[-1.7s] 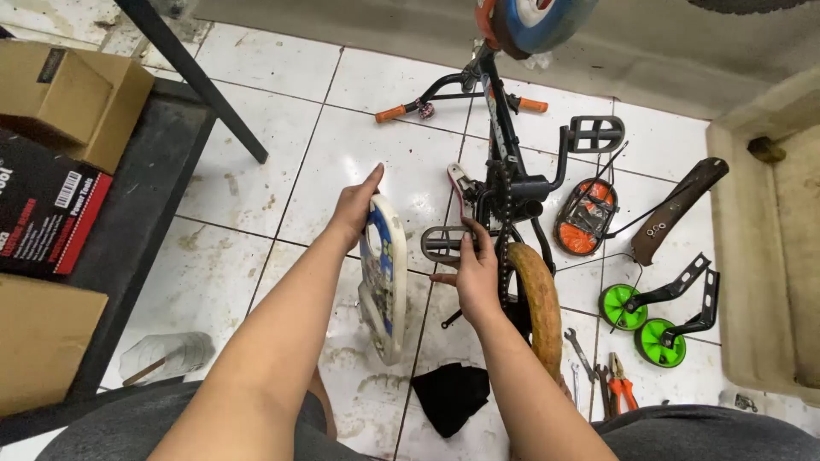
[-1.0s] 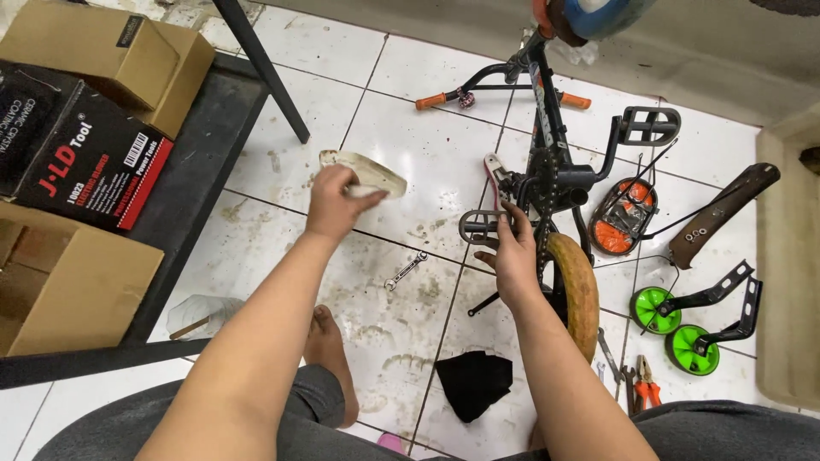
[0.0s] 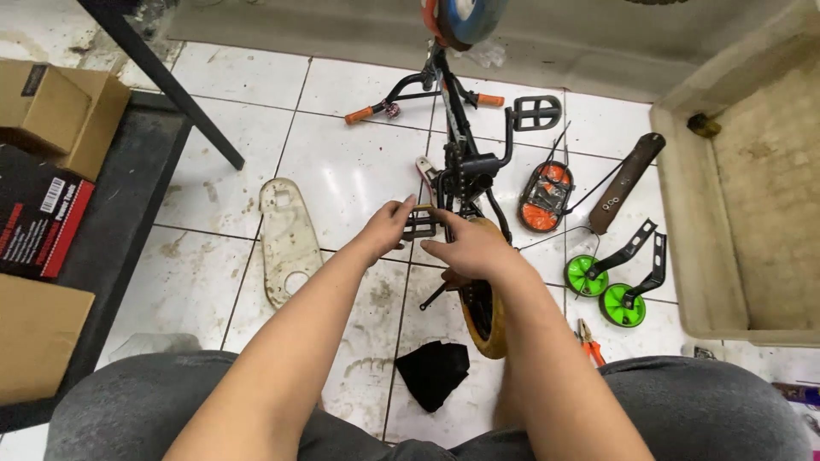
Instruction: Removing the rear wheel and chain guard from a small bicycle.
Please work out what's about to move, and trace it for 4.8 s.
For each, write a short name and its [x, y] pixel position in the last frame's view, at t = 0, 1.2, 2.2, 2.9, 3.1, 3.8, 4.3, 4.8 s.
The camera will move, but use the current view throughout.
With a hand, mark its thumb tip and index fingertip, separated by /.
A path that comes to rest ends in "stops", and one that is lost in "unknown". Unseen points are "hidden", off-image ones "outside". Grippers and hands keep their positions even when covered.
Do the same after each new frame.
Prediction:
bicycle wheel with yellow tire: [484, 292] [463, 287] [437, 286] [434, 287] [435, 289] [432, 289] [433, 281] [433, 278]
left hand: [417, 195]/[409, 211] [408, 179]/[394, 184] [419, 211]/[405, 216] [415, 250]/[410, 267] [410, 264]/[408, 266] [418, 247]/[397, 266] [458, 315]/[424, 267] [448, 305]/[420, 259]
right hand: [410, 254]/[427, 219] [444, 259]/[476, 227] [439, 231]/[461, 231] [470, 265]/[472, 258] [467, 276]/[469, 264] stops

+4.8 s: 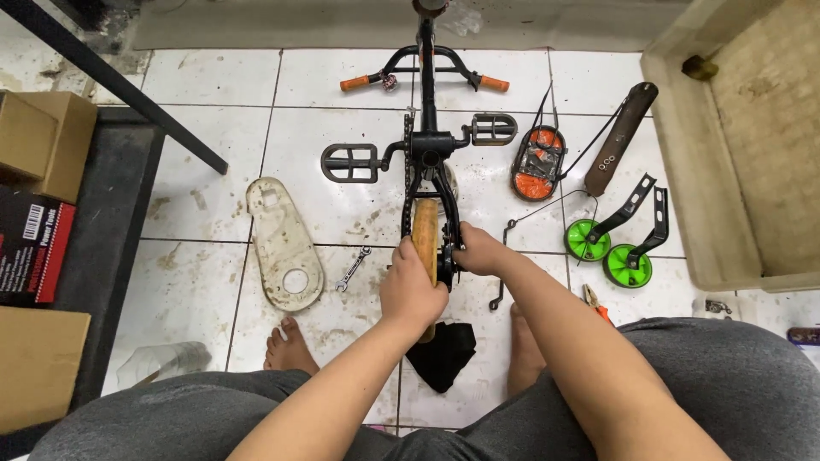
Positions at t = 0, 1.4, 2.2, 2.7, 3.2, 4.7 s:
small black bicycle: [429, 143] [423, 142] [423, 140] [417, 138] [418, 133] [412, 133]
bicycle wheel with yellow tire: [425, 260] [434, 260] [425, 245] stops
bicycle chain: [409, 192] [409, 192] [409, 192] [392, 161] [390, 155] [362, 186]
left hand: [438, 285]/[406, 242] [440, 317]/[419, 266] [447, 245]/[407, 216] [441, 239]/[406, 208] [441, 236]/[408, 206] [439, 236]/[399, 201]
right hand: [455, 254]/[458, 242] [448, 192]/[450, 181] [442, 176]/[450, 168] [401, 177]/[416, 156] [409, 177]/[410, 153] [406, 147]/[415, 113]

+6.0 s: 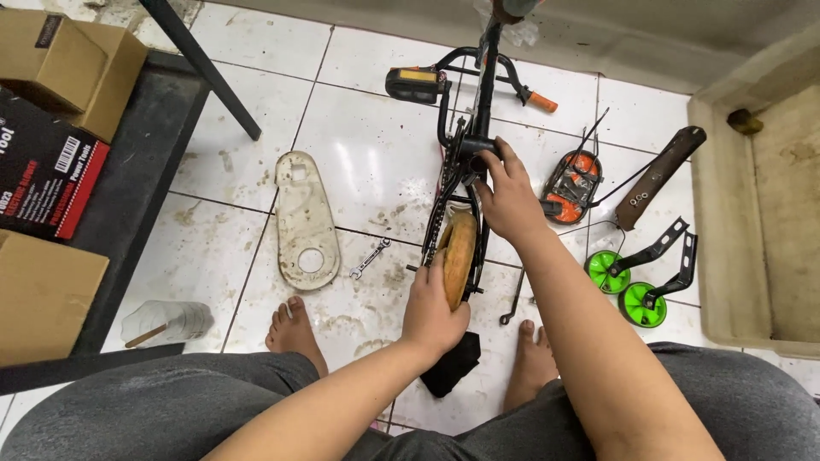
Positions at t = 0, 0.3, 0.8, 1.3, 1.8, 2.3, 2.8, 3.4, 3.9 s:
bicycle wheel with yellow tire: [456, 265] [446, 265] [440, 255] [447, 245] [439, 284] stops
bicycle chain: [441, 201] [441, 201] [441, 201] [441, 201] [427, 193] [429, 199] [419, 206] [417, 214] [411, 213]
left hand: [460, 306]/[441, 252] [451, 305]/[433, 253] [446, 284]/[425, 238] [459, 270]/[434, 223] [442, 247]/[438, 244] [433, 250]/[424, 236] [438, 268]/[429, 264] [421, 288]/[414, 279] [400, 278]/[404, 264]
right hand: [478, 183]/[478, 152] [475, 183]/[479, 151] [467, 182]/[476, 153] [456, 185]/[478, 153] [425, 233]/[469, 167] [429, 261]/[480, 200] [429, 258]/[474, 221] [438, 247]/[476, 219] [434, 259]/[476, 223]

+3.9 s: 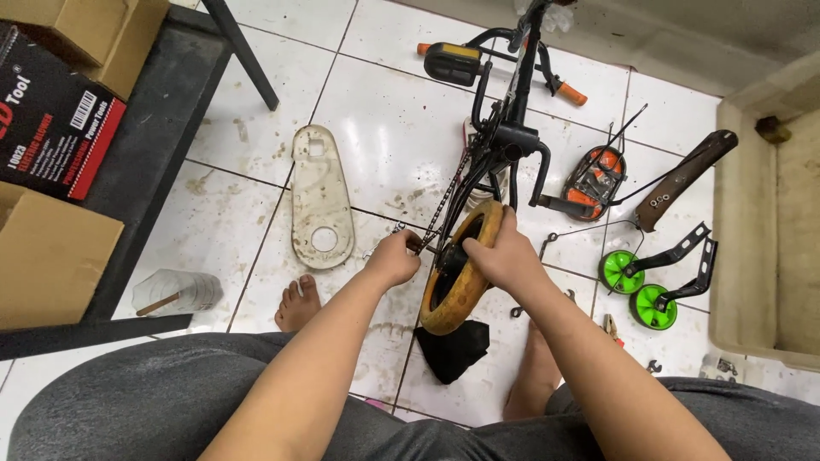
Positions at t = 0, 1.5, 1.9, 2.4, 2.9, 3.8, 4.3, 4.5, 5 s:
bicycle wheel with yellow tire: [460, 266] [451, 306] [463, 324] [479, 318] [487, 315] [471, 266] [364, 193] [349, 197] [366, 177]
bicycle chain: [447, 195] [453, 185] [460, 197] [478, 200] [479, 155] stops
left hand: [416, 261]/[420, 247] [430, 243]/[422, 238] [436, 262]/[431, 252] [462, 286]/[458, 270] [462, 291]/[451, 270] [428, 241]/[432, 248] [325, 208]/[327, 220] [317, 211]/[318, 223] [339, 197]/[352, 213]
right hand: [462, 244]/[504, 210] [442, 304]/[486, 256] [454, 308]/[472, 262] [469, 290]/[492, 250] [473, 283]/[494, 246] [502, 188]/[489, 165] [444, 140]/[439, 145] [420, 190]/[431, 185] [372, 221]/[408, 166]

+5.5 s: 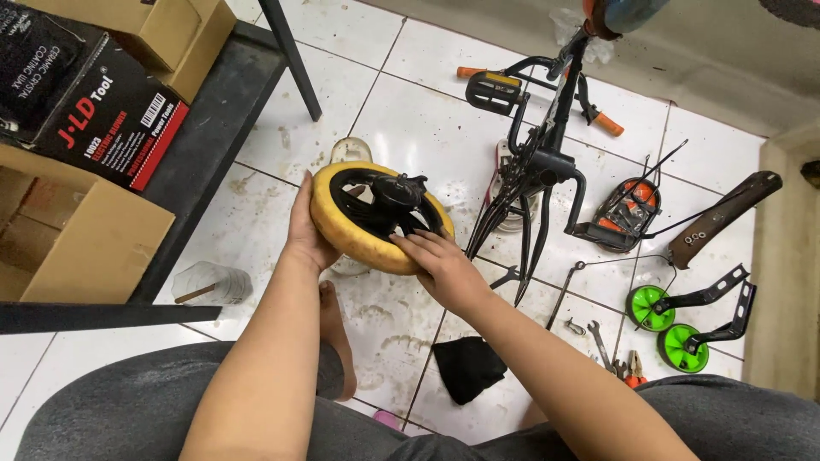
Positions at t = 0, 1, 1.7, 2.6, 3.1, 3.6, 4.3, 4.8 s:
small black bicycle: [547, 165] [547, 165] [553, 155] [560, 135] stops
bicycle wheel with yellow tire: [382, 216] [391, 275] [413, 298] [447, 286] stops
black open-end wrench: [504, 279] [504, 279] [504, 279] [504, 279] [504, 279] [504, 279] [547, 282] [543, 295]
left hand: [307, 175]/[355, 184] [357, 269]/[351, 255] [387, 286]/[379, 268] [427, 270]/[406, 257] [459, 285]/[441, 266] [466, 288]/[444, 268] [456, 290]/[437, 273] [455, 288]/[435, 271]
right hand: [419, 267]/[393, 238] [483, 258]/[492, 239] [529, 241]/[537, 205] [566, 248]/[576, 248] [459, 285]/[470, 270] [460, 280]/[460, 274] [501, 303]/[497, 283] [507, 302]/[515, 297]

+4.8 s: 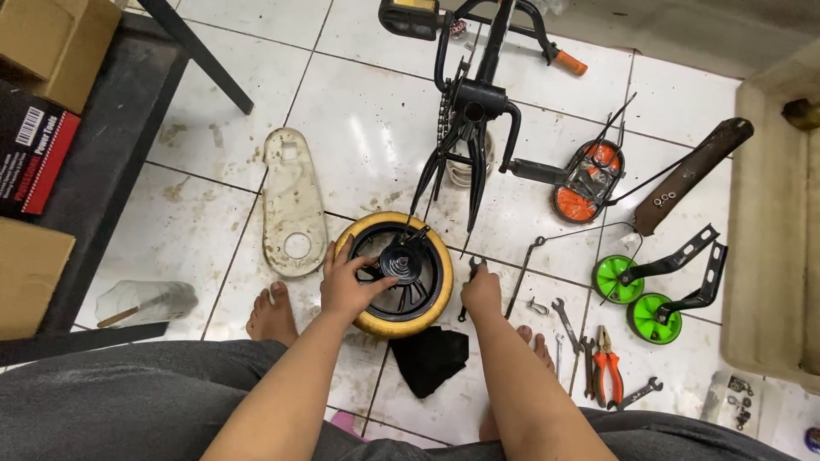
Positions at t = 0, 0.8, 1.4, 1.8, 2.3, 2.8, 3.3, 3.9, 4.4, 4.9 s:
black open-end wrench: [470, 284] [482, 292] [487, 278] [440, 281] [431, 282] [427, 281] [424, 285] [424, 287] [425, 288] [422, 293]
left hand: [396, 279]/[377, 263] [397, 286]/[339, 241] [399, 292]/[343, 243] [395, 277]/[347, 242] [398, 280]/[387, 261] [405, 294]/[389, 264] [408, 294]/[390, 265] [412, 292]/[400, 249] stops
right hand: [467, 285]/[476, 279] [485, 312]/[493, 302] [486, 288]/[491, 286] [448, 285]/[446, 303] [426, 279]/[432, 291] [424, 277]/[430, 288] [425, 279]/[429, 298] [424, 277]/[427, 296] [425, 283]/[426, 304] [423, 284]/[423, 301]

